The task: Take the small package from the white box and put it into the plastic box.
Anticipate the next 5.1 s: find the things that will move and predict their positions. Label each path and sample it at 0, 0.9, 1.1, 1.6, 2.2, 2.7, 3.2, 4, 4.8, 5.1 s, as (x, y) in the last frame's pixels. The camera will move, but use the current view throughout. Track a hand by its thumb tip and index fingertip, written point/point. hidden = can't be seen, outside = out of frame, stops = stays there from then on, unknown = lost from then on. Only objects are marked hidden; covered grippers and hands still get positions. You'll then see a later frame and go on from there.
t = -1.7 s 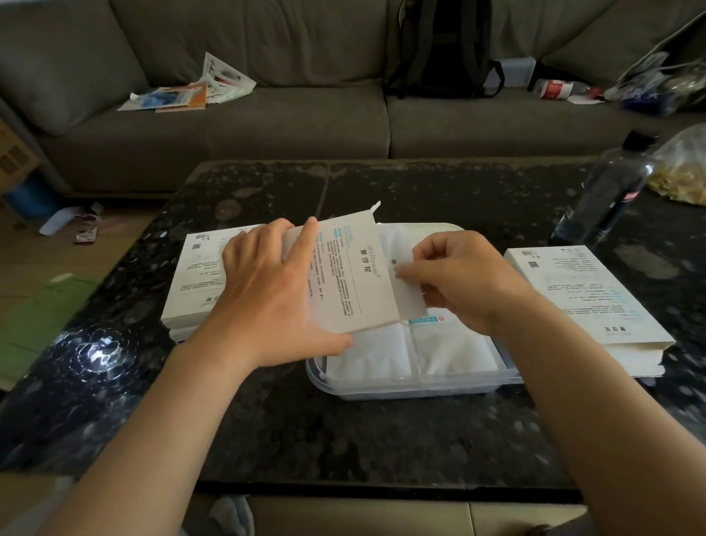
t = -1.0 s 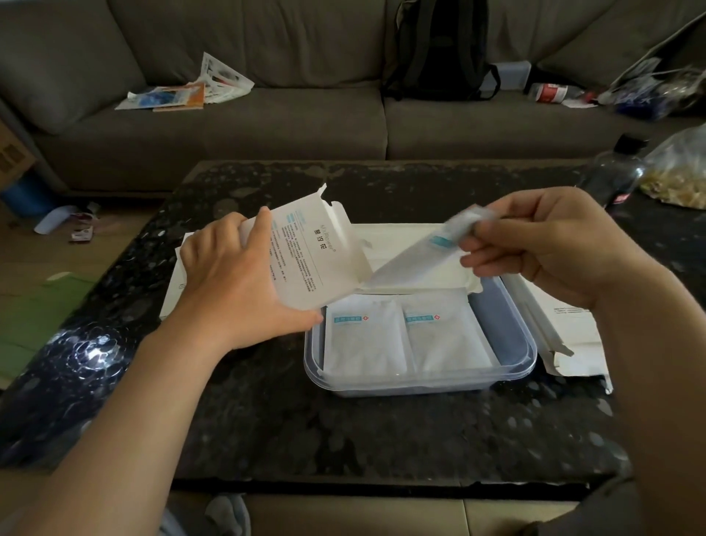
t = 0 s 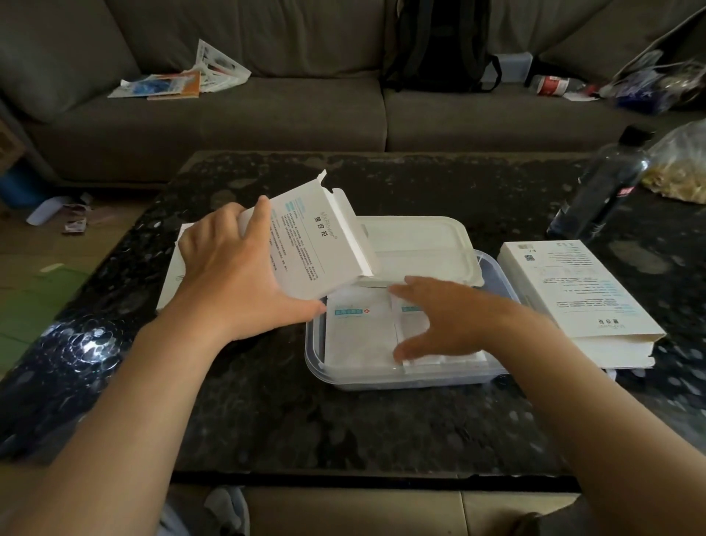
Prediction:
opened white cardboard box: (285, 248) (300, 256) (302, 257) (306, 259) (337, 273) (327, 267) (262, 236) (240, 226) (248, 228) (252, 230)
white sachet with teal label: hidden hidden hidden hidden hidden (409, 264) (417, 219) (407, 284) (370, 326) (362, 325)
left hand: (331, 307)/(270, 194) (338, 316)/(285, 201) (343, 318)/(290, 203) (345, 323)/(293, 204) (374, 337)/(341, 214) (363, 328)/(325, 208) (316, 291)/(250, 179) (295, 283)/(222, 177) (305, 285)/(235, 178) (305, 286)/(234, 181)
right hand: (392, 350)/(388, 284) (422, 363)/(412, 287) (422, 363)/(412, 291) (417, 356)/(417, 293) (395, 278)/(409, 267) (396, 259)/(411, 263) (466, 212)/(450, 208) (426, 240)/(433, 264) (379, 360)/(356, 295) (369, 365)/(341, 304)

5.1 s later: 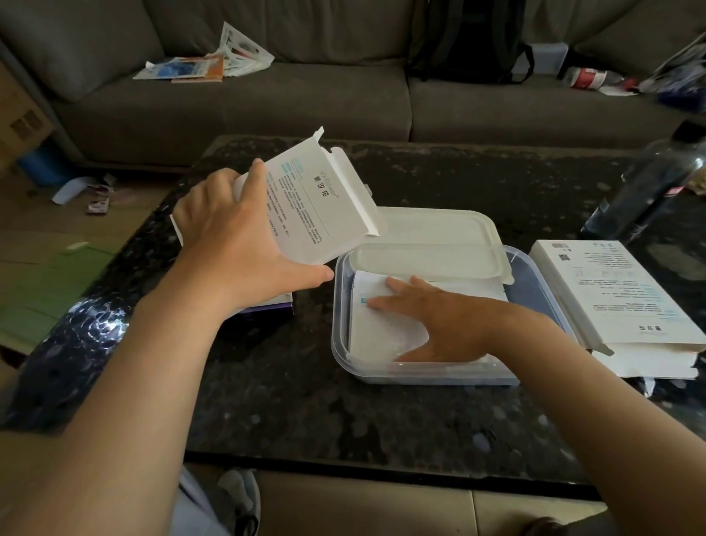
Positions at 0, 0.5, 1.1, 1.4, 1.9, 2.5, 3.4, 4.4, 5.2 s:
opened white cardboard box: (282, 214) (299, 221) (331, 240) (366, 256) (367, 258) (364, 258) (343, 239) (313, 221) (330, 227)
white sachet with teal label: (392, 318) (390, 319) (410, 324) stops
white sachet with teal label: hidden hidden hidden hidden hidden hidden (436, 229) (473, 241) (479, 312)
left hand: (334, 275)/(266, 163) (352, 282)/(285, 165) (376, 306)/(327, 177) (403, 323)/(369, 193) (402, 323)/(369, 201) (397, 323)/(367, 201) (381, 304)/(336, 180) (360, 287)/(301, 162) (371, 297)/(316, 172)
right hand: (393, 359)/(366, 296) (382, 359)/(362, 295) (435, 244)/(439, 247) (426, 249)/(443, 247) (429, 258)/(443, 248) (425, 264)/(420, 254) (453, 221)/(459, 223) (517, 220)/(497, 225) (461, 292)/(484, 270)

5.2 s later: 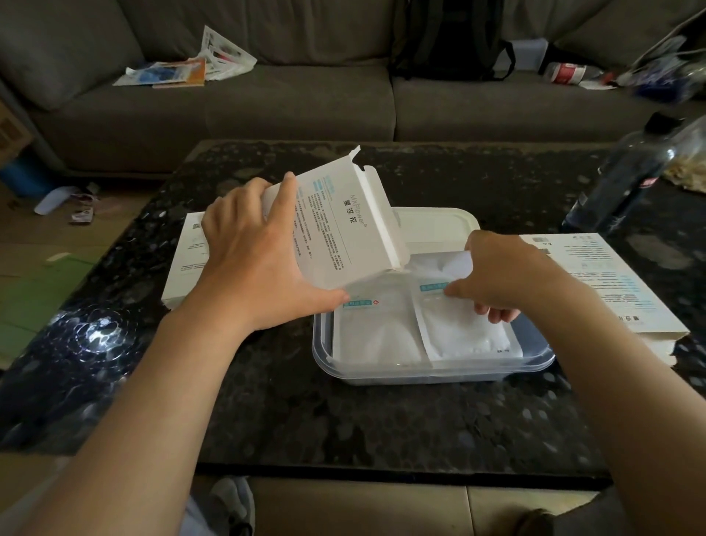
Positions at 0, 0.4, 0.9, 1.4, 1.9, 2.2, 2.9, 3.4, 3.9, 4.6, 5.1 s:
opened white cardboard box: (307, 230) (312, 231) (314, 235) (317, 236) (316, 235) (320, 237) (348, 256) (335, 252) (297, 225) (271, 214) (266, 208)
white sachet with teal label: (461, 308) (459, 317) (460, 321) (460, 322) (460, 321) (459, 322) (474, 328) stops
white sachet with teal label: hidden hidden hidden hidden hidden hidden hidden (420, 251) (427, 212) (464, 235) (431, 283)
left hand: (350, 299)/(292, 175) (355, 301)/(298, 177) (356, 305)/(303, 180) (361, 307)/(306, 182) (359, 307)/(306, 182) (362, 310)/(312, 183) (383, 323)/(349, 198) (372, 316)/(336, 195) (346, 294)/(285, 170) (331, 282)/(257, 159) (324, 275)/(245, 154)
right hand: (444, 290)/(465, 266) (425, 338)/(416, 269) (430, 362)/(419, 288) (433, 359)/(417, 280) (434, 357)/(418, 280) (433, 358)/(415, 283) (411, 263)/(425, 243) (406, 246)/(417, 244) (465, 195)/(478, 164) (483, 190)/(473, 188) (436, 231)/(437, 230)

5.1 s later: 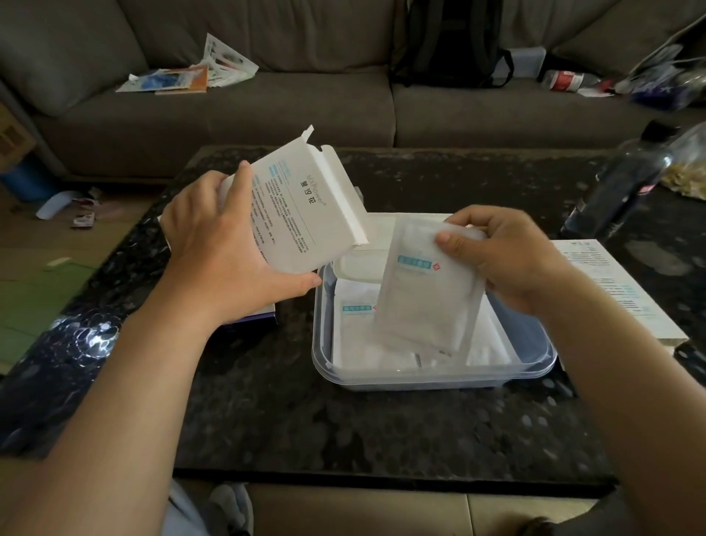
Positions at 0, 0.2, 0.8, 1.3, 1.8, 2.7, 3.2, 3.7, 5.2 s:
opened white cardboard box: (267, 214) (268, 216) (280, 220) (286, 223) (290, 227) (298, 245) (336, 259) (331, 257) (285, 235)
white sachet with teal label: (430, 288) (399, 309) (394, 324) (381, 324) (377, 324) (382, 330) stops
white sachet with teal label: hidden hidden hidden hidden hidden hidden hidden (426, 255) (473, 299)
left hand: (324, 281)/(247, 161) (322, 281)/(248, 162) (332, 288)/(263, 164) (338, 290)/(270, 168) (341, 293)/(273, 173) (345, 309)/(294, 188) (372, 323)/(342, 200) (367, 322)/(336, 197) (331, 300)/(276, 180)
right hand: (435, 237)/(437, 236) (396, 270)/(403, 259) (401, 340)/(393, 274) (386, 357)/(370, 292) (367, 364)/(352, 293) (395, 283)/(400, 290) (394, 261)/(398, 240) (398, 249)/(394, 232) (465, 243)/(473, 268)

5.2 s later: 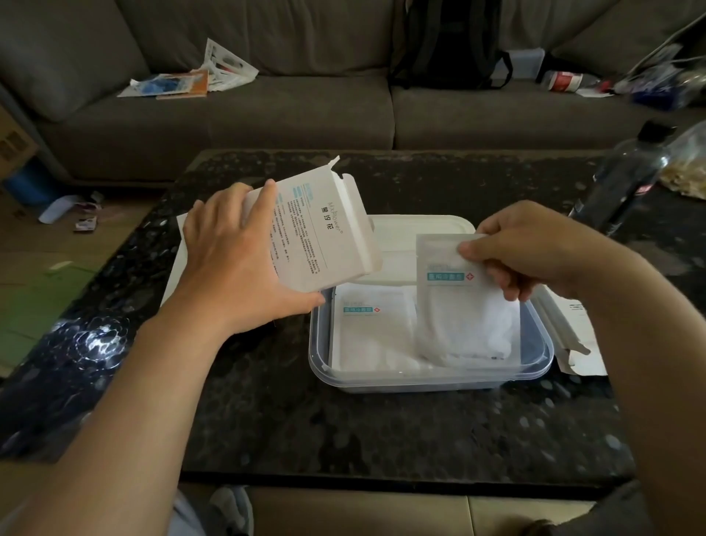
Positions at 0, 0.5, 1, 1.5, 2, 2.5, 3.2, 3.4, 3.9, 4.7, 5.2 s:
opened white cardboard box: (280, 238) (287, 238) (293, 237) (299, 239) (306, 243) (310, 245) (312, 250) (312, 250) (334, 266) (337, 238) (506, 195)
white sachet with teal label: (468, 301) (467, 304) (468, 299) (452, 316) (451, 330) (455, 329) (455, 330) (465, 332) stops
left hand: (327, 302)/(272, 184) (331, 303)/(279, 186) (337, 306)/(284, 186) (340, 307)/(290, 190) (346, 309)/(299, 192) (349, 312)/(302, 195) (352, 318)/(310, 199) (354, 322)/(315, 195) (367, 337)/(344, 209) (374, 320)/(334, 173) (389, 282)/(377, 195)
right hand: (461, 244)/(469, 269) (455, 257)/(463, 257) (456, 243)/(458, 255) (442, 285)/(454, 271) (393, 354)/(404, 295) (401, 356)/(414, 286) (406, 365)/(414, 290) (409, 303)/(421, 279) (409, 283)/(368, 280) (398, 221)/(401, 235) (556, 219)/(551, 227)

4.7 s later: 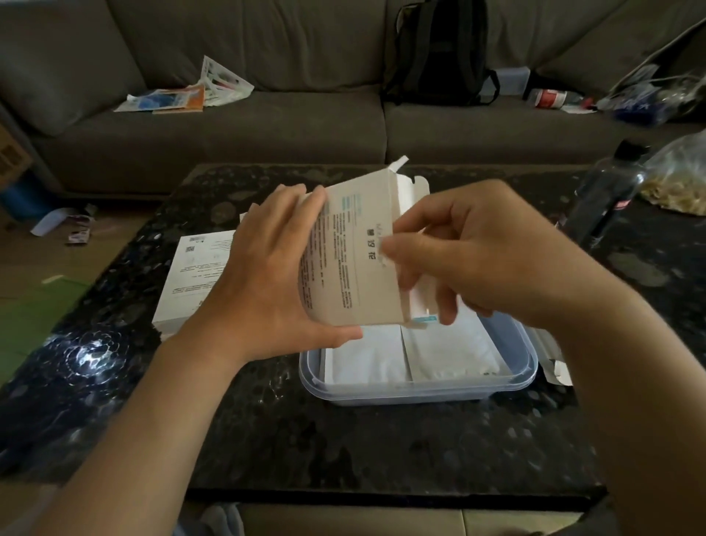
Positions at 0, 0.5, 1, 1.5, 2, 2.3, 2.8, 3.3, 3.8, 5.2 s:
opened white cardboard box: (325, 254) (487, 213) (587, 276) (578, 293) stops
closed white cardboard box: (201, 274) (201, 274) (201, 274) (201, 274) (201, 274) (201, 274) (211, 279) (220, 254) (332, 251) (333, 292)
left hand: (362, 334)/(322, 193) (376, 296)/(364, 212) (460, 317)/(456, 269) (461, 326)/(456, 284) (400, 306)/(391, 269) (282, 286)/(248, 250) (269, 300)/(212, 266) (254, 256)/(224, 253) (367, 267)/(319, 234) (376, 358)/(359, 230)
right hand: (382, 240)/(385, 252) (533, 236)/(530, 243) (612, 304)/(604, 309) (622, 328)/(613, 355) (505, 264)/(504, 303) (397, 265)/(408, 298) (347, 275)/(360, 304) (352, 275)/(366, 302) (305, 308)/(354, 210) (369, 280)/(386, 219)

